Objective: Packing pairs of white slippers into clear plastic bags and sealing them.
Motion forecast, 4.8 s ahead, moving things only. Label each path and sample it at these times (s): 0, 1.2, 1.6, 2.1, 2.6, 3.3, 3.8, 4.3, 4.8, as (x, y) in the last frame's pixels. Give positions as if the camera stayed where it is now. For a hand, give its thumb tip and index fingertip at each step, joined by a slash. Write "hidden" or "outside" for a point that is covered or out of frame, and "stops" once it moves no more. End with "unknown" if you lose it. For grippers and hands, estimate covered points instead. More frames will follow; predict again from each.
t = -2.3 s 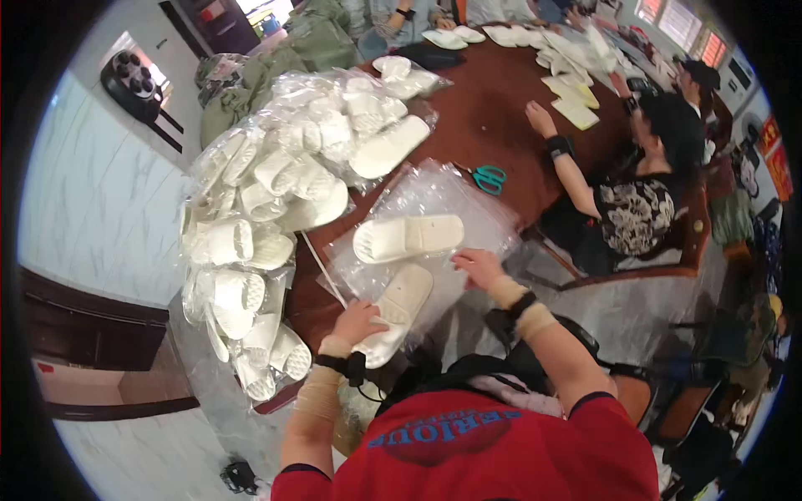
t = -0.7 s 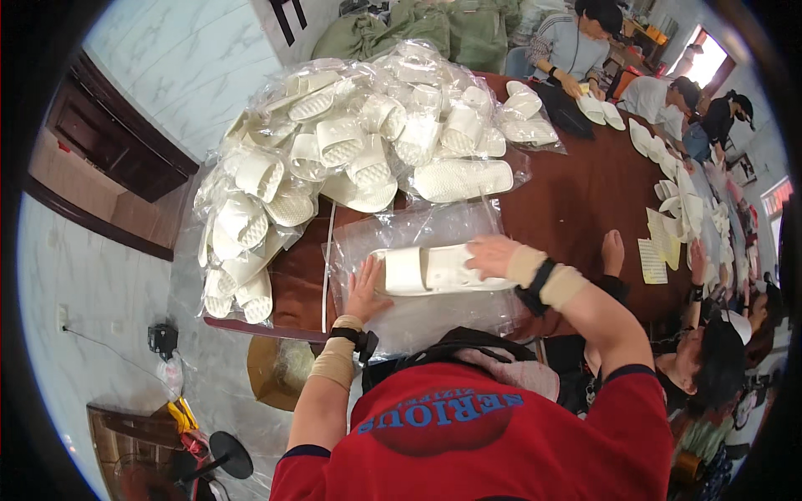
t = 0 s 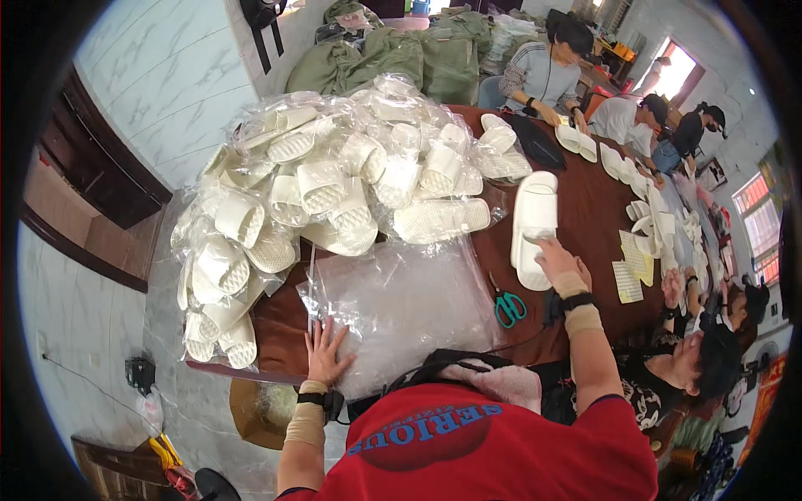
white slipper: (529, 238) hidden (545, 233) (545, 233) (545, 233) (545, 233) (545, 233) (545, 233) hidden
white slipper: hidden hidden hidden (376, 277) (376, 277) (376, 277) (362, 284) (389, 284) (525, 222)
white slipper: hidden hidden hidden (394, 327) (394, 327) (394, 317) (391, 322) (409, 330) (517, 265)
clear plastic bag: (442, 220) (538, 241) (432, 331) (394, 299) (387, 303) (389, 301) (384, 305) (392, 310) (394, 304)
left hand: (354, 357)/(345, 329) (348, 348)/(328, 321) (347, 350)/(329, 323) (346, 351)/(329, 319) (331, 351)/(321, 325) (346, 352)/(335, 330) (345, 355)/(333, 331) (348, 344)/(337, 319) (351, 342)/(339, 318)
right hand: (535, 256)/(536, 245) (627, 224)/(639, 190) (528, 275)/(508, 271) (472, 284)/(471, 279) (456, 302)/(450, 301) (431, 298)/(426, 281) (419, 286)/(417, 272) (442, 292)/(442, 286) (562, 252)/(566, 251)

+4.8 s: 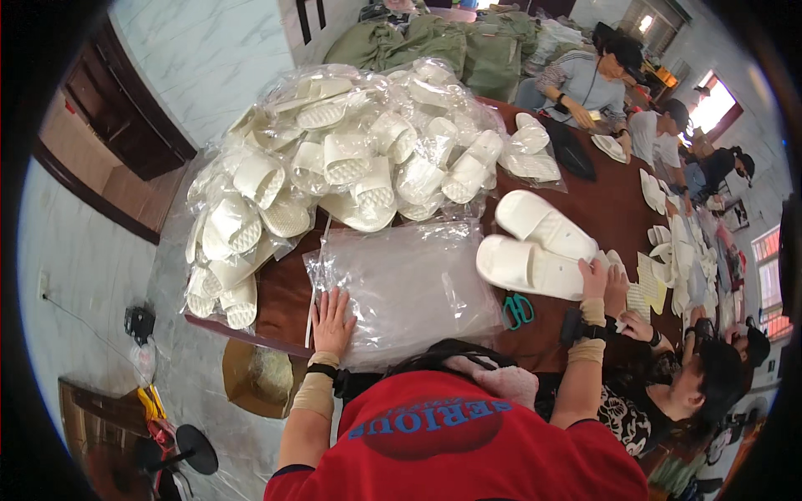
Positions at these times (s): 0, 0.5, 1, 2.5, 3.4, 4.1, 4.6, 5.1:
white slipper: (545, 225) (592, 236) (592, 236) hidden hidden hidden hidden hidden
white slipper: (531, 268) (563, 233) (563, 233) hidden hidden hidden hidden hidden
white slipper: hidden hidden hidden (374, 278) (374, 278) (373, 277) (503, 257) (556, 238)
white slipper: hidden hidden hidden (400, 316) (396, 323) (395, 319) (519, 300) (543, 269)
clear plastic bag: (449, 173) (449, 173) (444, 183) (396, 295) (385, 302) (385, 299) (403, 297) (403, 296)
right hand: (578, 262)/(581, 262) (515, 195)/(517, 180) (475, 164)/(481, 158) (437, 300)/(439, 282) (421, 303)/(426, 285) (420, 297)/(422, 288) (555, 277)/(553, 271) (452, 330)/(434, 308)

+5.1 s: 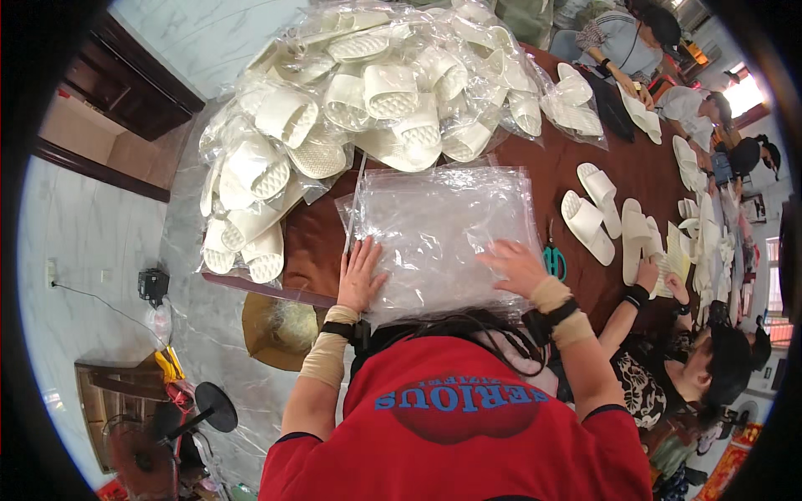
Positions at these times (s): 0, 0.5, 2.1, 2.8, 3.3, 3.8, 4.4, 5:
white slipper: (600, 197) (600, 197) (600, 197) (607, 195) (421, 196) stops
white slipper: (586, 227) (586, 227) (586, 227) (582, 212) (482, 247) stops
teal-handled scissors: (553, 257) (553, 257) (553, 257) (553, 257) (553, 257) (560, 252) (506, 257) (524, 234)
left hand: (383, 274)/(376, 244) (325, 216)/(332, 196) (395, 283)/(389, 248) (412, 277)/(412, 245) (407, 273)/(404, 246) (445, 248)/(444, 239) (445, 249)/(448, 248) (443, 252)/(446, 252)
right hand: (497, 281)/(482, 257) (468, 263)/(465, 253) (504, 262)/(509, 236) (591, 203)/(595, 199) (491, 249)/(487, 231) (545, 264)/(556, 247) (495, 270)/(495, 252) (517, 240)/(520, 221)

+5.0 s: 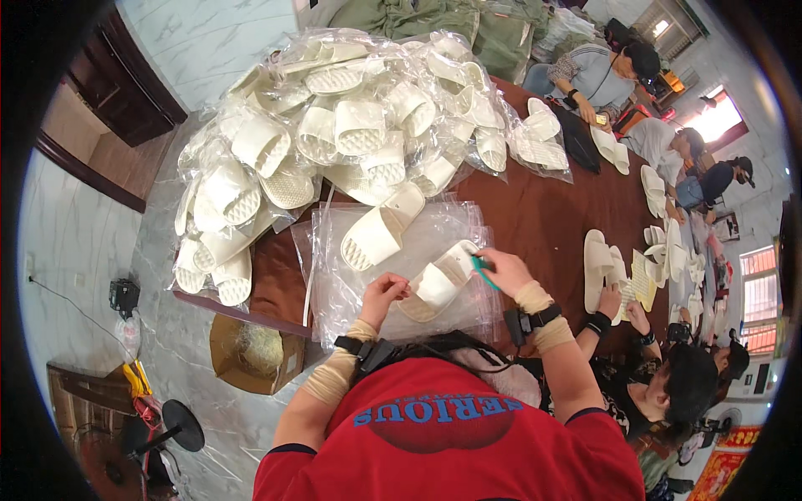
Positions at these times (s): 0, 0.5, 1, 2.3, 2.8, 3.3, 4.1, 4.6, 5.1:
white slipper: (382, 227) (382, 227) (382, 227) (490, 197) (537, 203) stops
white slipper: (441, 281) (440, 280) (459, 241) (494, 184) (541, 197) stops
teal-handled scissors: (481, 267) (525, 280) stops
white slipper: hidden hidden (221, 192) (221, 192) (221, 192) (221, 192) (420, 210) (403, 255) (403, 255)
white slipper: hidden hidden (254, 139) (254, 139) (254, 139) (254, 139) (449, 279) (431, 292) (431, 292)
clear plastic bag: hidden hidden (239, 163) (239, 163) (239, 163) (239, 163) (433, 245) (420, 269) (424, 272)
left hand: (403, 283)/(405, 283) (222, 323)/(223, 318) (336, 285)/(330, 268) (363, 298)/(353, 271) (369, 298)/(352, 271) (236, 192)/(215, 180) (366, 263)/(394, 249) (372, 299)/(367, 267) (383, 320)/(374, 302)
right hand: (475, 272)/(479, 253) (446, 279)/(446, 274) (456, 275)/(454, 261) (507, 230)/(507, 217) (461, 306)/(456, 272) (465, 305)/(458, 270) (458, 304)/(455, 271) (457, 310)/(455, 284) (488, 261)/(492, 253)

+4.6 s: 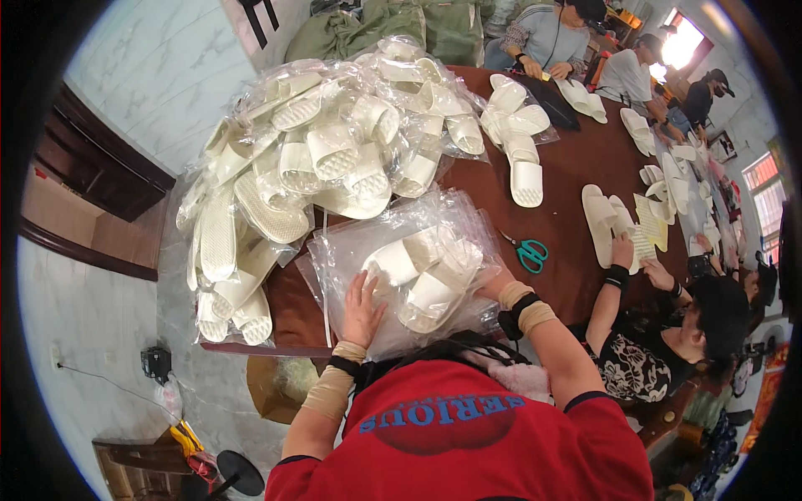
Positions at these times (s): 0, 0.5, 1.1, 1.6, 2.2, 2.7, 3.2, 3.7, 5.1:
white slipper: (409, 256) (409, 256) (409, 256) (409, 256) (409, 256) (409, 256) (407, 253) (388, 254) (407, 251)
white slipper: (440, 287) (440, 287) (440, 287) (440, 287) (440, 287) (435, 289) (435, 292) (401, 299) (426, 294)
clear plastic bag: (426, 268) (429, 270) (433, 261) (438, 256) (435, 259) (426, 260) (419, 262) (401, 269) (398, 272)
left hand: (387, 308)/(373, 279) (403, 325)/(390, 311) (403, 323)/(390, 314) (404, 322)/(392, 313) (404, 324)/(390, 315) (402, 324)/(389, 314) (382, 327)/(376, 311) (345, 325)/(331, 312) unknown
right hand: (473, 298)/(465, 274) (485, 243)/(488, 234) (492, 226)/(492, 221) (481, 224)/(495, 205) (483, 224)/(475, 226) (456, 257)/(451, 242) (457, 257)/(449, 243) (433, 272)/(433, 257) (453, 256)/(453, 246)

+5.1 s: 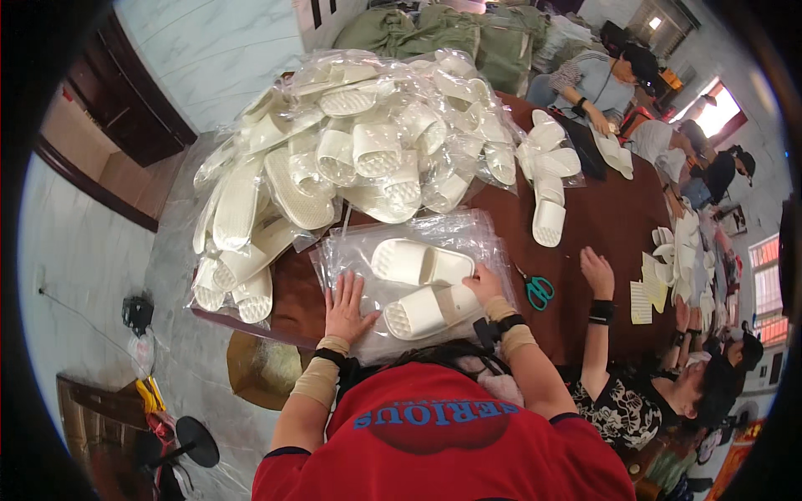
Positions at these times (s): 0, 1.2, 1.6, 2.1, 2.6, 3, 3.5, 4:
teal-handled scissors: (535, 288) (474, 278) (414, 290) (479, 258) (522, 280) stops
white slipper: (422, 264) (414, 265) (407, 264) (407, 264) (407, 264) (407, 264) (426, 272) (467, 237)
white slipper: (434, 309) (423, 315) (423, 315) (423, 315) (423, 314) (441, 302) (434, 264) (474, 228)
right hand: (464, 278)/(465, 267) (474, 287)/(475, 255) (421, 299)/(408, 270) (481, 270)/(482, 247) (457, 290)/(454, 292) (437, 297)/(441, 300) (453, 290)/(450, 283) (495, 269)/(491, 260)

